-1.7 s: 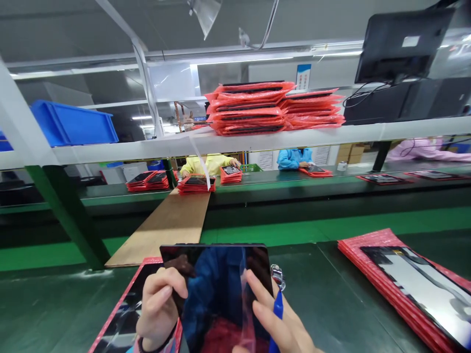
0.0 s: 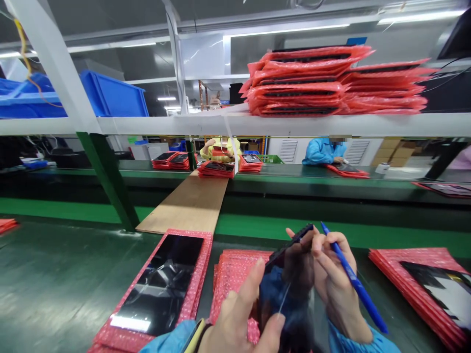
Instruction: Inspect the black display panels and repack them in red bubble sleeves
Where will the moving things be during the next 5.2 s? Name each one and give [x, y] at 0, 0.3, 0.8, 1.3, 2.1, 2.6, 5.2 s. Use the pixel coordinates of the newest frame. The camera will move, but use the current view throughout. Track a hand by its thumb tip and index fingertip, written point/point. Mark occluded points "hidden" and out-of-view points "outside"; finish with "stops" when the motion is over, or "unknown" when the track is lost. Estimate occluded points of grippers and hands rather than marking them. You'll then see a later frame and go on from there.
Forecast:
black display panel: [293, 304] [290, 304] [278, 310] [275, 308] [280, 315] [283, 313] [285, 309]
blue pen: [353, 278] [347, 273] [350, 271] [351, 271] [346, 266] [338, 265] [349, 269]
left hand: [268, 325]/[250, 260] [244, 285]/[246, 234] [226, 249]/[233, 220] [234, 237]/[235, 214] [237, 235]/[236, 214] [237, 237]/[237, 215] [262, 327]/[255, 232]
right hand: [315, 250]/[328, 243] [308, 245]/[316, 234] [314, 250]/[318, 236] [318, 253]/[324, 237] [301, 244]/[308, 235] [296, 243]/[308, 234] [303, 240]/[314, 229]

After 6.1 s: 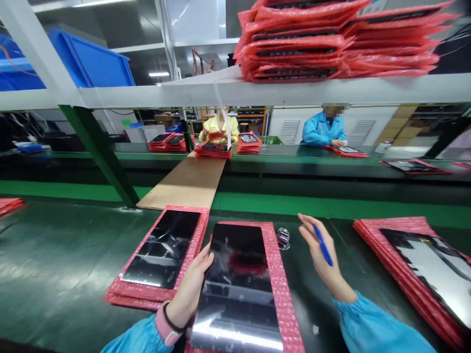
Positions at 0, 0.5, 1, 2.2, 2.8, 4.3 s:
black display panel: [238, 284] [246, 288] [242, 294] [221, 284] [160, 246] [157, 245]
black display panel: hidden hidden hidden [274, 284] [274, 284] [246, 286]
red bubble sleeve: [247, 287] [247, 287] [241, 285] [224, 282] [167, 249] [155, 249]
blue pen: [322, 245] [298, 241] [284, 298] [303, 289] [299, 302] [304, 281]
left hand: [217, 251]/[217, 240] [220, 267]/[213, 245] [217, 277]/[211, 272] [211, 257]/[214, 234] [157, 219]/[158, 217] [222, 269]/[218, 263]
right hand: [297, 226]/[300, 218] [284, 226]/[284, 228] [267, 274]/[261, 264] [278, 266]/[273, 256] [268, 276]/[266, 283] [291, 257]/[284, 269]

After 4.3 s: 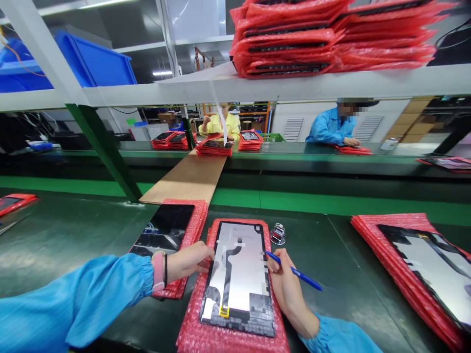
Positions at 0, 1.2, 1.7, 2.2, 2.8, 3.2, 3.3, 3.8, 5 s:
black display panel: [239, 275] [247, 221] [253, 213] [248, 206] [221, 191] [220, 195] [221, 204] [213, 214] [222, 229]
blue pen: [294, 271] [312, 227] [317, 241] [306, 244] [289, 248] [294, 246] [300, 249] [316, 253] [270, 249]
left hand: [216, 259]/[213, 253] [233, 233]/[249, 224] [216, 212]/[219, 214] [195, 186]/[196, 189] [174, 184]/[172, 186] [171, 185]/[172, 185] [171, 185]/[172, 187] [168, 187]/[166, 190] [181, 198]/[189, 212]
right hand: [282, 248]/[277, 260] [295, 211]/[264, 210] [296, 227]/[277, 221] unknown

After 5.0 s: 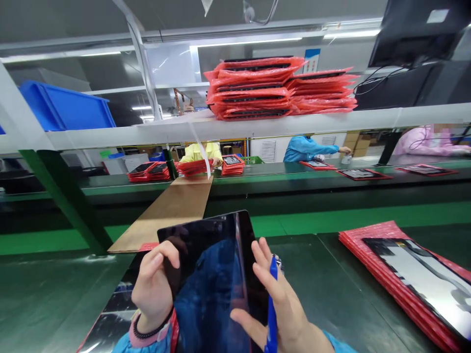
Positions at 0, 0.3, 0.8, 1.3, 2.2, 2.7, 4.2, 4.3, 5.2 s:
black display panel: [213, 286] [213, 290] [224, 301] [243, 297] [234, 296] [226, 302] [248, 297] [231, 311] [223, 352]
blue pen: [272, 306] [275, 306] [321, 302] [319, 267] [315, 259] [313, 253] hidden hidden [264, 307]
left hand: [161, 255]/[172, 271] [166, 262]/[177, 278] [184, 293]/[192, 308] [226, 314]/[182, 256] [193, 272]/[207, 231] [193, 252]/[201, 223] [207, 300]/[214, 256] [199, 277]/[209, 247] [206, 321]/[196, 324]
right hand: [243, 302]/[254, 265] [248, 309]/[249, 281] [282, 290]/[290, 298] [285, 251]/[303, 244] [278, 241]/[290, 234] [286, 247]/[296, 233] unknown

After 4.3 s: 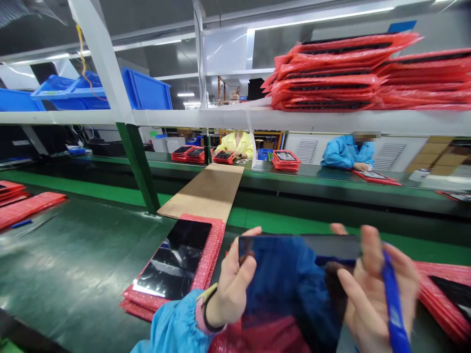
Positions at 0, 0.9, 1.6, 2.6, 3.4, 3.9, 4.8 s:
black display panel: [294, 292] [258, 340] [195, 277] [188, 267] stops
black display panel: hidden hidden [264, 319] [264, 319] [264, 318] [265, 304] [272, 254]
red bubble sleeve: [239, 329] [254, 325] [197, 283] [194, 273] stops
blue pen: hidden [293, 304] [323, 278] [326, 337] [326, 336] outside [359, 283]
left hand: [246, 254]/[254, 232] [237, 294]/[227, 292] [190, 250]/[193, 234] [228, 291]/[232, 280] [238, 282]/[237, 276] [261, 293]/[256, 266] [257, 268]/[269, 258]

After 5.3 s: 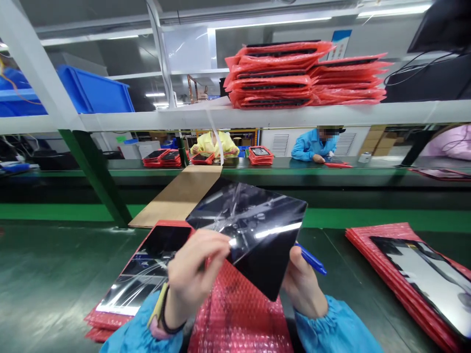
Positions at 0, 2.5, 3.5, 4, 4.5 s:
black display panel: [249, 233] [221, 255] [228, 265] [243, 274] [257, 275]
blue pen: [311, 259] [307, 279] [279, 274] [320, 283] [325, 262]
right hand: [293, 246]/[270, 231] [265, 260]/[257, 265] [243, 289]/[289, 229] [290, 267]/[293, 273] [294, 241]/[312, 238]

